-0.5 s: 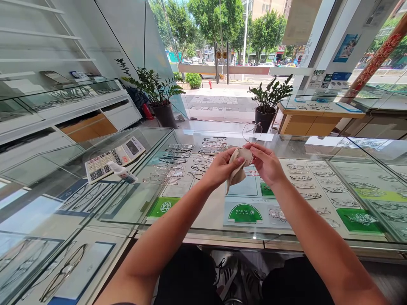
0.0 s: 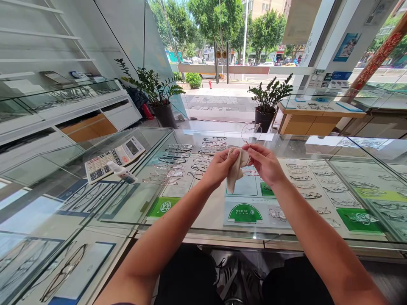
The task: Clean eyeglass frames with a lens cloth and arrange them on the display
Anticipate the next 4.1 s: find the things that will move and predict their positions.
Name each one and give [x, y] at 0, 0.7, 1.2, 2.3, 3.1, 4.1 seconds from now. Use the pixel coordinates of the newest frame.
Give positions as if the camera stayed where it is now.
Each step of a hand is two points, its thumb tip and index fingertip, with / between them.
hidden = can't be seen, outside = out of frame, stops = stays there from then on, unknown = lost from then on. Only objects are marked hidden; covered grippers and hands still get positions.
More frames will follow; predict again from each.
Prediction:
beige lens cloth: [235, 168] [234, 167] [236, 166] [237, 168] [233, 163] [248, 214]
thin wire-frame eyeglasses: [249, 149] [246, 149] [247, 150] [250, 149] [249, 150] [259, 147]
left hand: [241, 150]/[243, 158] [245, 156]/[240, 159] [249, 162]/[245, 158] [250, 164]/[248, 158] [237, 146]/[239, 158] [266, 187]/[260, 183]
right hand: [248, 149]/[245, 147] [245, 153]/[243, 150] [247, 150]/[245, 149] [250, 148]/[248, 148] [259, 142]/[257, 142] [270, 145]/[268, 147]

